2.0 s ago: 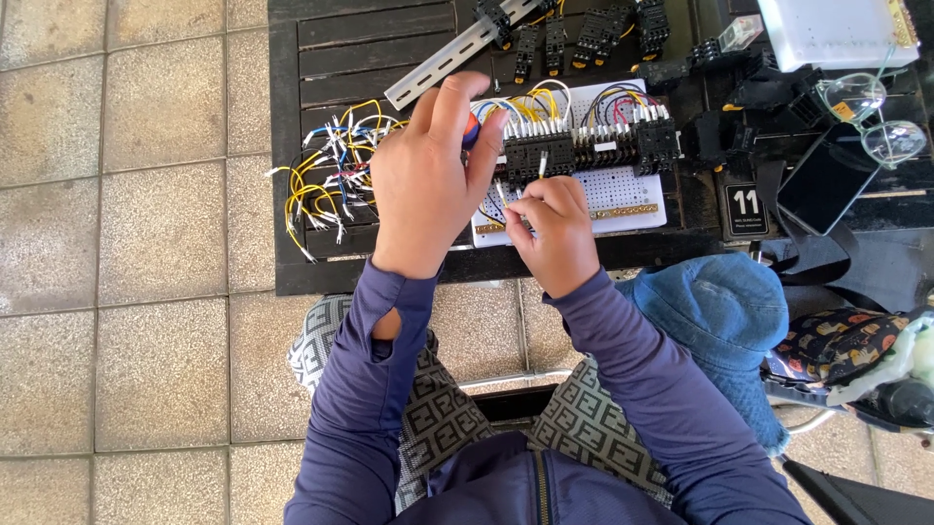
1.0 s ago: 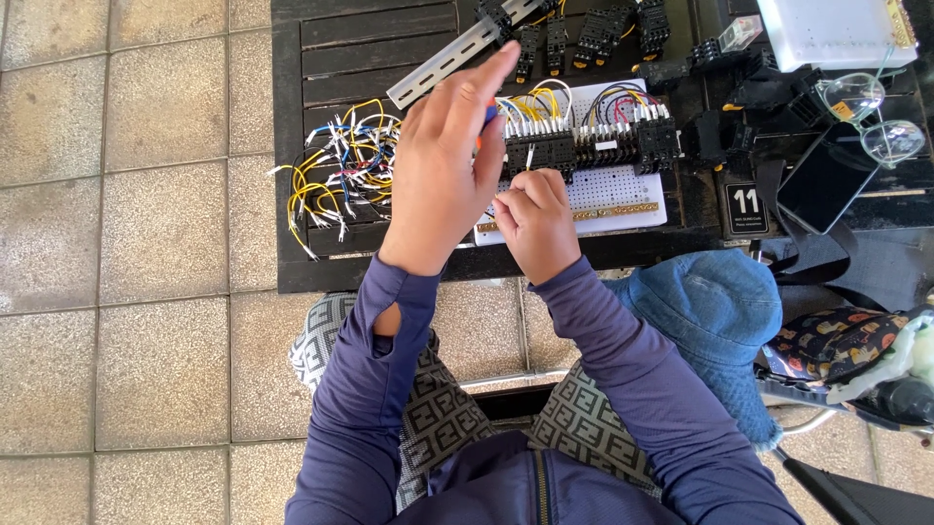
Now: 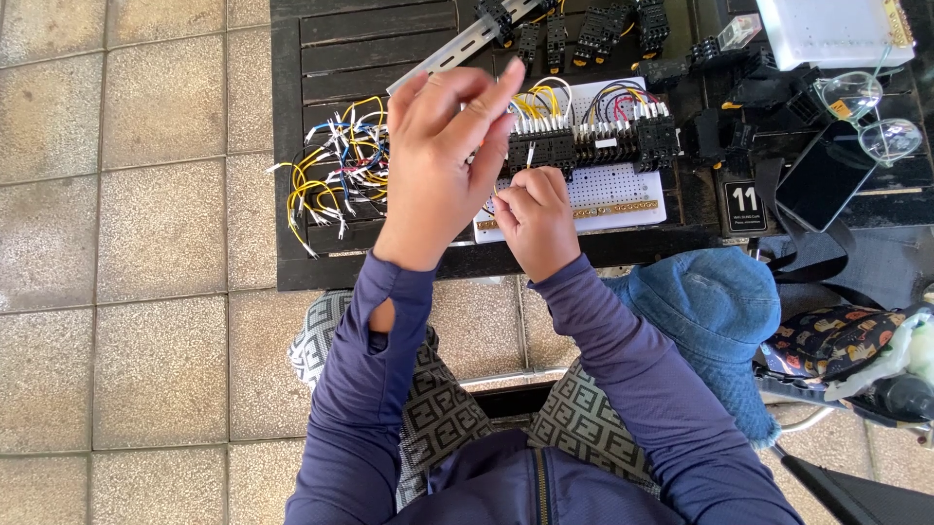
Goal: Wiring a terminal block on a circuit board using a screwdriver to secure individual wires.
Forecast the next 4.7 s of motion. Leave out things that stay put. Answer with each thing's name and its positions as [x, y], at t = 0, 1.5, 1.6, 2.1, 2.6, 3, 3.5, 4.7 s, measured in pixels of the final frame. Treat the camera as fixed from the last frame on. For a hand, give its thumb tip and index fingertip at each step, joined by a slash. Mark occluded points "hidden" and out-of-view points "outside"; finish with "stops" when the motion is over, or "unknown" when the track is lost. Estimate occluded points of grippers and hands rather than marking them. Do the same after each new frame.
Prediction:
black wire with white ferrules: [490, 213] [491, 214] [491, 213] [491, 215] [491, 214] [492, 215] [494, 219] [520, 223]
left hand: [505, 109]/[517, 70] [494, 117]/[512, 61] [480, 130]/[511, 62] [524, 124]/[521, 72] [492, 117]/[525, 68] [522, 122]/[526, 80] [489, 132]/[518, 62] [522, 135]/[548, 96]
right hand: [501, 192]/[506, 203] [503, 193]/[505, 200] [503, 192]/[505, 200] [505, 194]/[507, 201] [504, 193]/[506, 201] [504, 194]/[506, 199] [506, 188]/[504, 180] [534, 188]/[541, 182]

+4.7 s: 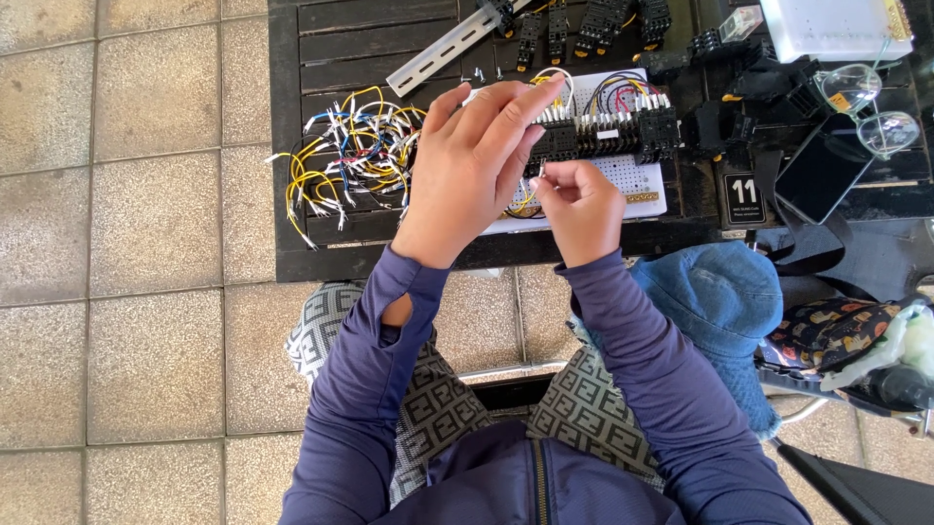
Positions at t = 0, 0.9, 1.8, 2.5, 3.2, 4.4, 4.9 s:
orange and blue screwdriver: hidden [536, 133] [536, 132] [556, 140] [549, 136] stops
left hand: [529, 123]/[556, 83] [541, 126]/[567, 86] [545, 132]/[566, 90] [563, 139]/[586, 100] [562, 133]/[574, 84] [548, 134]/[578, 81] [548, 134]/[576, 79]
right hand: [537, 179]/[544, 173] [540, 194]/[544, 204] [543, 195]/[548, 205] [544, 199]/[555, 207] [539, 197]/[550, 206] [543, 193]/[558, 208] [542, 196]/[557, 210]

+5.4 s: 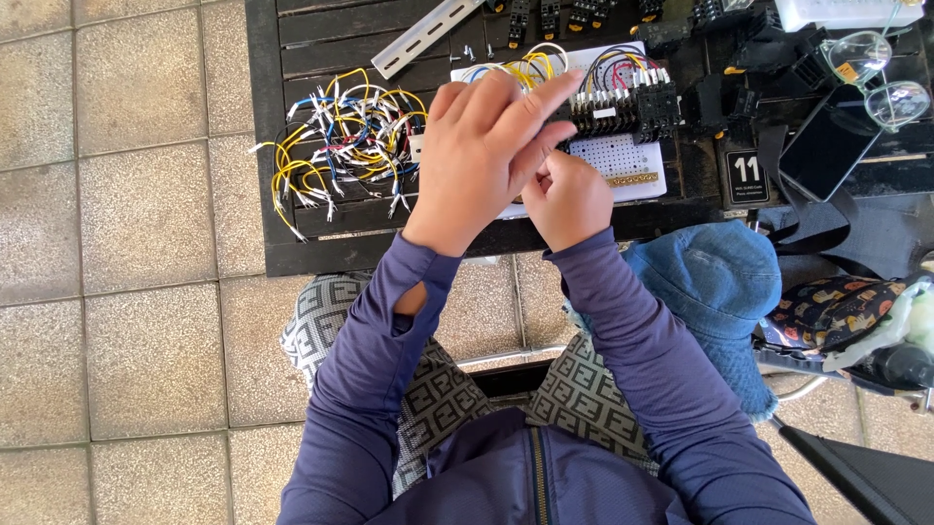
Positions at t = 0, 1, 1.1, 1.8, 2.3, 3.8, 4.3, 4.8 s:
orange and blue screwdriver: [542, 111] [552, 113] [552, 113] [551, 112] [542, 118] hidden [562, 97] [552, 104]
left hand: [570, 124]/[570, 77] [588, 103]/[577, 55] [587, 99]/[577, 57] [581, 96]/[562, 64] [579, 94]/[558, 65] [562, 87]/[590, 50] [550, 97]/[586, 45] [547, 114]/[585, 45]

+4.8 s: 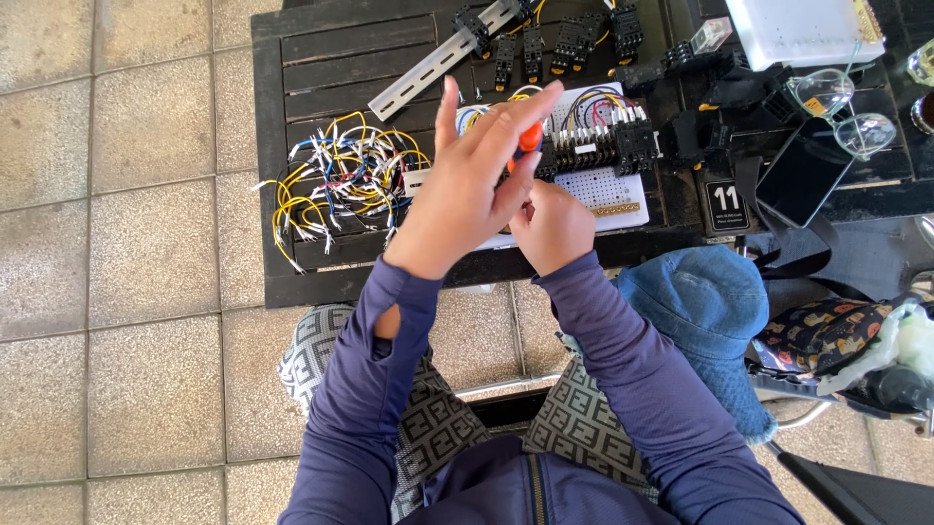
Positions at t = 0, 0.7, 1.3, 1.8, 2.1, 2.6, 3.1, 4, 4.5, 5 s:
orange and blue screwdriver: [527, 144] [446, 114] outside outside [4, 242] [372, 114] [448, 114] [458, 137] [475, 128] [467, 133]
yellow wire with white ferrules: hidden hidden hidden [291, 142] [379, 127] [501, 217] [499, 220] stops
left hand: [524, 153]/[552, 93] [446, 100]/[395, 42] outside outside outside [377, 89]/[342, 62] [460, 115]/[449, 81] [465, 135]/[485, 92] [473, 139]/[490, 65] [490, 120]/[483, 84]
right hand: [519, 203]/[530, 210] [512, 200]/[523, 210] [314, 245]/[265, 253] [313, 128]/[302, 120] [423, 85]/[418, 75] [521, 185]/[519, 194] [494, 194]/[497, 209] [490, 192]/[495, 212] [499, 201]/[498, 220] [494, 194]/[493, 216]

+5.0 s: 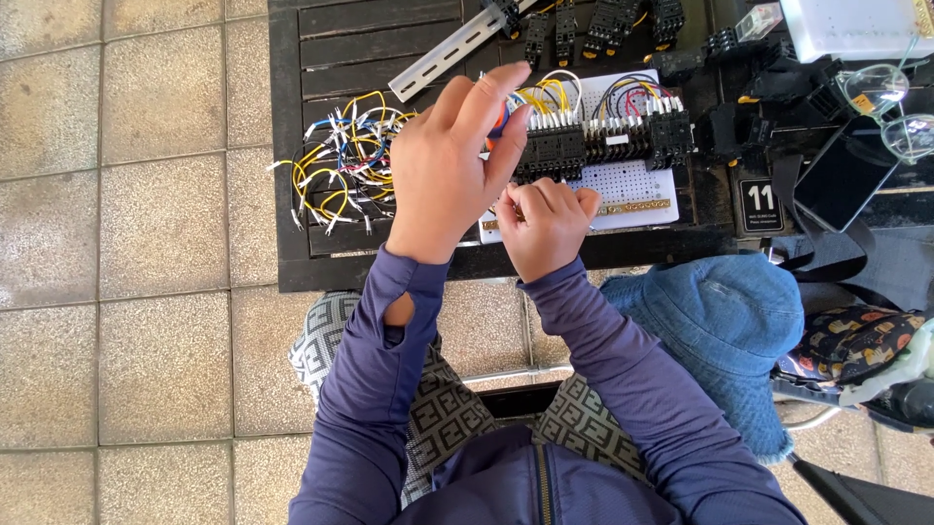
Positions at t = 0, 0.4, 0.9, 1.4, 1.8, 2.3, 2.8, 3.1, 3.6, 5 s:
orange and blue screwdriver: [499, 122] [497, 119] [489, 115] [492, 102] [498, 98] [498, 132] [507, 101] [507, 112] [500, 101] [515, 113]
left hand: [525, 109]/[519, 69] [514, 115]/[518, 56] [522, 106]/[503, 67] [495, 110]/[507, 46] [492, 107]/[509, 39] [532, 111]/[546, 84] [504, 108]/[527, 55] [512, 104]/[533, 75] [494, 107]/[514, 51] [514, 121]/[539, 52]
right hand: [518, 186]/[517, 209] [522, 193]/[518, 212] [511, 182]/[512, 201] [518, 189]/[513, 205] [516, 188]/[510, 199] [523, 191]/[519, 212] [522, 188]/[513, 205] [518, 185]/[512, 203] [517, 185]/[509, 198] [515, 198]/[511, 186]

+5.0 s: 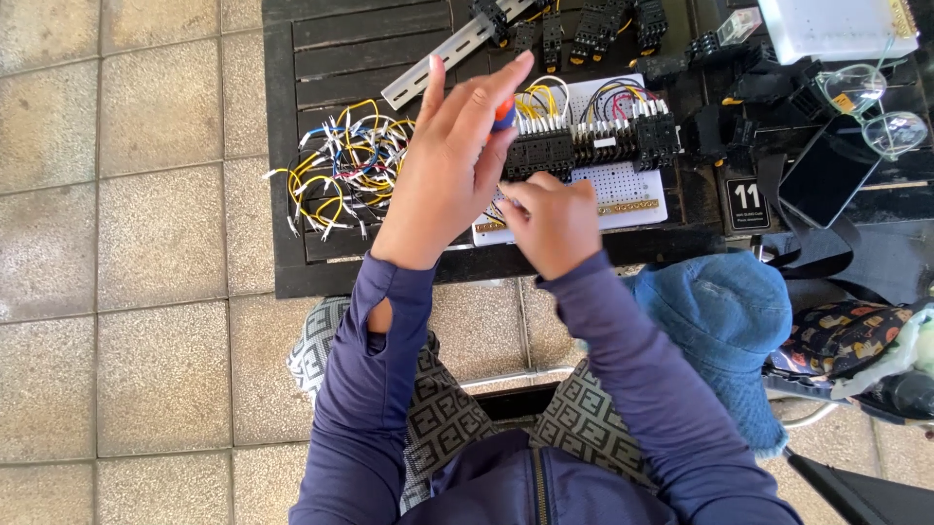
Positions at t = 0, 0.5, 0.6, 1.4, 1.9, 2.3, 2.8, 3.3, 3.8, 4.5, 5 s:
orange and blue screwdriver: [502, 117] [509, 115] [510, 104] [501, 107] [554, 146] [570, 159] [576, 145] hidden hidden [598, 151] hidden
yellow wire with white ferrules: [504, 216] [548, 227] [548, 227] [534, 189] [551, 217] [549, 225] [549, 224] [557, 224] hidden hidden hidden
left hand: [502, 125]/[523, 58] [512, 125]/[522, 65] [516, 126]/[545, 74] [510, 119]/[527, 70] [561, 162]/[587, 128] [572, 163]/[602, 129] [573, 149]/[600, 110] [623, 123]/[616, 123] [610, 149]/[650, 63] [615, 141]/[615, 72] [603, 138]/[620, 74]
right hand: [507, 200]/[503, 189] [597, 212]/[597, 221] [598, 215]/[596, 213] [590, 154]/[591, 166] [577, 186]/[580, 173] [574, 199]/[588, 223] [579, 195]/[585, 212] [576, 200]/[597, 217] [578, 205]/[591, 219] [578, 199]/[596, 217] [579, 202]/[600, 214]

